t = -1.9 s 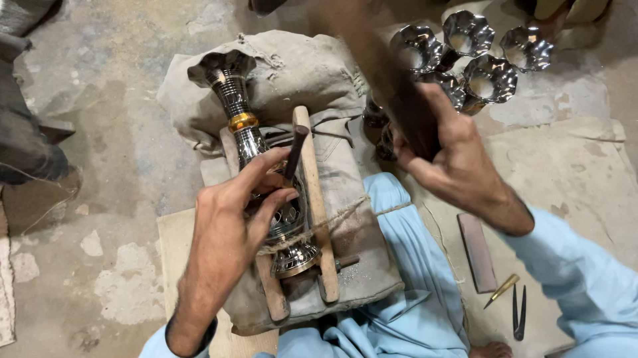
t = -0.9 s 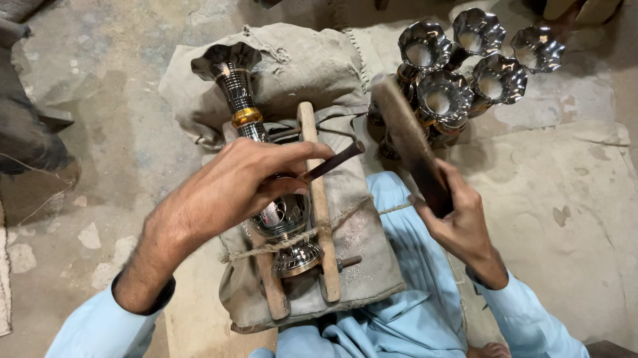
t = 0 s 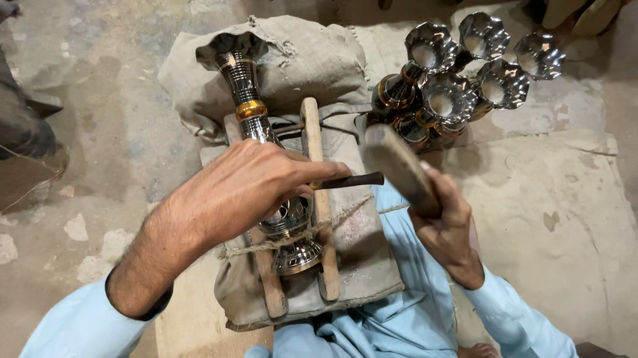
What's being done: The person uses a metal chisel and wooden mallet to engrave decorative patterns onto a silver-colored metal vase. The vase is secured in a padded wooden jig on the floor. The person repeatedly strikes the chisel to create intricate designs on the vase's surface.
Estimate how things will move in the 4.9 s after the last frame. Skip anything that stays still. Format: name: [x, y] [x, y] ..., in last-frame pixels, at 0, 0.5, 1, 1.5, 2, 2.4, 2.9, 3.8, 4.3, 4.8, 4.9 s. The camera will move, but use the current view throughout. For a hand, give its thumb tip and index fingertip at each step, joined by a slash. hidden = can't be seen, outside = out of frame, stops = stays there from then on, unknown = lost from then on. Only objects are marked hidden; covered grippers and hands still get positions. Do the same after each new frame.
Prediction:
dark metal chisel: [348, 182] [330, 152] [287, 144] [264, 146] [239, 165] [233, 163] [233, 163] [268, 152] [317, 144] [344, 176] [348, 179]
flat wooden mallet: [402, 171] [416, 133] [359, 105] [318, 92] [256, 110] [243, 75] [239, 59] [322, 91] [397, 104] [422, 167] [495, 173]
left hand: [301, 182]/[346, 161] [300, 182]/[321, 140] [283, 175]/[281, 130] [267, 178]/[250, 129] [266, 180]/[221, 155] [268, 181]/[225, 157] [269, 178]/[226, 157] [285, 177]/[257, 138] [299, 183]/[312, 133] [287, 190]/[340, 165] [292, 191]/[342, 163]
right hand: [412, 208]/[423, 174] [431, 180]/[443, 145] [431, 133]/[414, 75] [429, 106]/[374, 44] [372, 101]/[284, 36] [377, 98]/[307, 28] [405, 71]/[354, 10] [428, 92]/[377, 39] [445, 170]/[442, 123] [439, 202]/[450, 179] [426, 207]/[443, 190]

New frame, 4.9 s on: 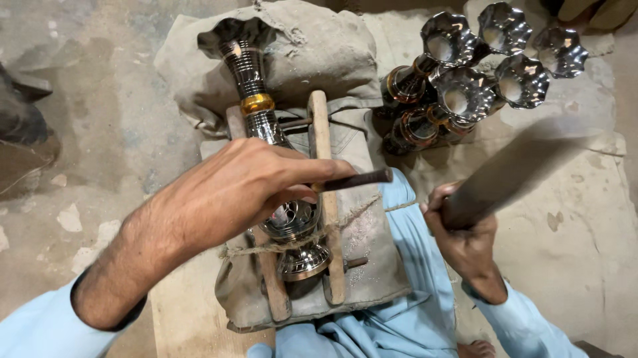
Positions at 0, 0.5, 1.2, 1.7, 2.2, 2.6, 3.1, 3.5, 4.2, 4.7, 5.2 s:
dark metal chisel: [355, 181] [355, 213] [355, 191] [356, 194] [342, 161] [322, 135] [272, 118] [254, 116] [334, 145] [339, 153] [325, 151]
flat wooden mallet: [503, 174] [452, 222] [495, 189] [431, 194] [425, 144] [501, 56] outside [351, 41] [395, 81] [398, 125] [397, 110]
left hand: [294, 192]/[349, 164] [295, 214]/[343, 192] [306, 193]/[360, 176] [299, 200]/[343, 176] [299, 185]/[333, 150] [299, 174]/[317, 126] [282, 164]/[262, 110] [274, 163]/[250, 118] [299, 179]/[328, 137] [301, 183]/[331, 142] [295, 186]/[318, 142]
right hand: [430, 206]/[448, 190] [426, 220]/[446, 199] [432, 206]/[445, 193] [433, 211]/[449, 191] [453, 180]/[455, 151] [447, 154]/[476, 99] [443, 76]/outside [428, 57]/[355, 5] [434, 145]/[452, 78] [435, 154]/[441, 113] [436, 137]/[438, 88]

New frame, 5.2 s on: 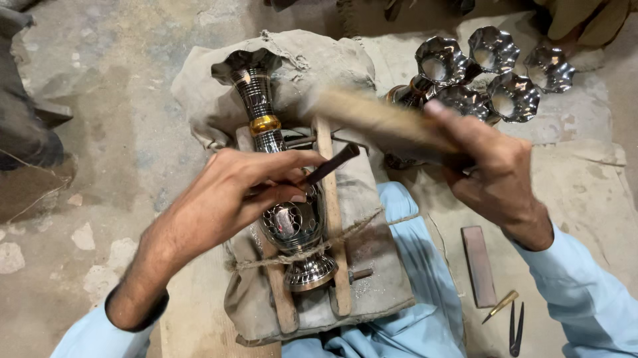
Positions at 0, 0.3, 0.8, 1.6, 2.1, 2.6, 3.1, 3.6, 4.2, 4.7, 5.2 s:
dark metal chisel: [330, 166] [325, 157] [317, 159] [327, 167] [316, 149] [317, 152] [232, 126] [261, 118] [260, 118] [264, 161] [243, 130]
flat wooden mallet: [396, 129] [424, 100] [410, 110] [406, 144] [412, 133] [419, 125] [505, 132] [473, 144] [451, 149] [381, 171] [421, 173]
engraved silver vase with gold band: [280, 182] [280, 182] [280, 182] [280, 182] [280, 182] [280, 182] [280, 182] [280, 182] [280, 182] [263, 159] [274, 165]
left hand: [302, 197]/[324, 157] [301, 192]/[316, 145] [296, 193]/[309, 148] [306, 194]/[326, 147] [298, 186]/[309, 141] [303, 188]/[316, 138] [244, 161]/[225, 113] [267, 153]/[253, 102] [260, 146]/[252, 92] [260, 199]/[264, 152] [253, 166]/[247, 121]
right hand: [433, 154]/[433, 110] [449, 155]/[456, 95] [460, 158]/[458, 100] [452, 165]/[447, 119] [464, 169]/[447, 115] [475, 151]/[456, 103] [458, 208]/[464, 168] [412, 208]/[416, 186] [460, 203]/[444, 149] [388, 238]/[352, 162] [396, 234]/[390, 158]

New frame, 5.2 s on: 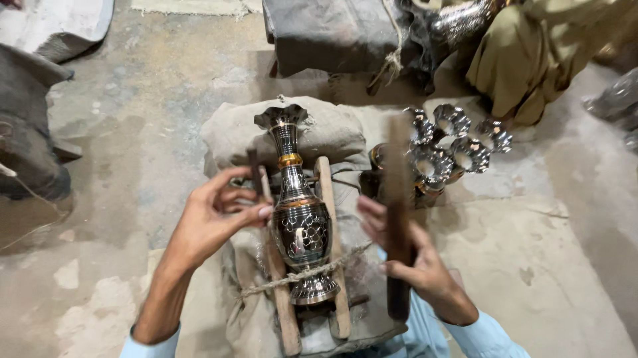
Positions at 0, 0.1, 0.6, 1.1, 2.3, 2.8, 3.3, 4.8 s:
dark metal chisel: [257, 179] [280, 178] [319, 177] [328, 186] [304, 169] [328, 183] [336, 194] [336, 208]
flat wooden mallet: [399, 219] [430, 221] [391, 204] [394, 203] [391, 144] [408, 207] [415, 197] [437, 195]
left hand: [264, 208]/[259, 172] [284, 202]/[278, 162] [308, 204]/[318, 169] [311, 213]/[327, 179] [305, 202]/[297, 163] [316, 214]/[327, 176] [316, 219]/[336, 188] [309, 230]/[331, 202]
right hand: [382, 269]/[374, 207] [388, 267]/[397, 228] [395, 248]/[403, 208] [414, 238]/[411, 198] [438, 172]/[408, 125] [426, 221]/[399, 185] [440, 232]/[442, 189] [442, 219]/[445, 190]

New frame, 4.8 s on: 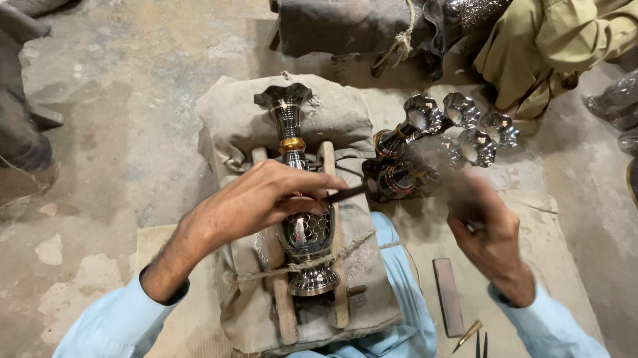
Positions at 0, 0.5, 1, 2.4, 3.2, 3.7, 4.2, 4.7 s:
dark metal chisel: [346, 194] [339, 170] [317, 154] [336, 161] [349, 172] [356, 199] [359, 219] [337, 189]
flat wooden mallet: [449, 184] [415, 154] [415, 81] [415, 174] [441, 166] [430, 183] [443, 204] [454, 148]
left hand: [317, 215]/[342, 187] [317, 199]/[331, 162] [315, 192]/[310, 149] [327, 197]/[332, 147] [329, 206]/[342, 170] [329, 220]/[357, 191] [321, 224]/[356, 206] [316, 213]/[335, 177]
right hand: [452, 209]/[459, 179] [460, 182]/[444, 135] [465, 148]/[445, 79] [458, 197]/[432, 158] [467, 192]/[456, 145] [474, 198]/[465, 167] [483, 198]/[481, 179] [478, 172]/[490, 124]

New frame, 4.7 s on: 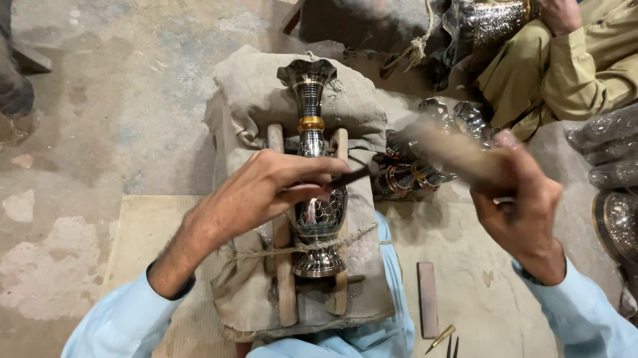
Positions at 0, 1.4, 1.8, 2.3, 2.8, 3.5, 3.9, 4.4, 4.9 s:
dark metal chisel: [351, 178] [302, 152] [296, 156] [326, 151] [334, 159] [343, 163] [349, 175] [357, 203] [345, 186]
flat wooden mallet: [464, 157] [357, 89] [352, 104] [403, 108] [450, 97] [439, 110] [474, 125] [532, 217] [483, 134]
left hand: [325, 198]/[351, 165] [311, 182]/[298, 144] [307, 184]/[290, 150] [327, 189]/[323, 141] [323, 189]/[330, 148] [321, 193]/[335, 153] [325, 201]/[345, 164] [323, 214]/[351, 196] [320, 204]/[340, 174]
right hand: [480, 184]/[505, 139] [459, 107]/[418, 59] [453, 114]/[399, 73] [472, 153]/[443, 97] [496, 166]/[488, 96] [478, 180]/[476, 123] [486, 172]/[503, 114] [481, 184]/[487, 157] [487, 165]/[495, 119]

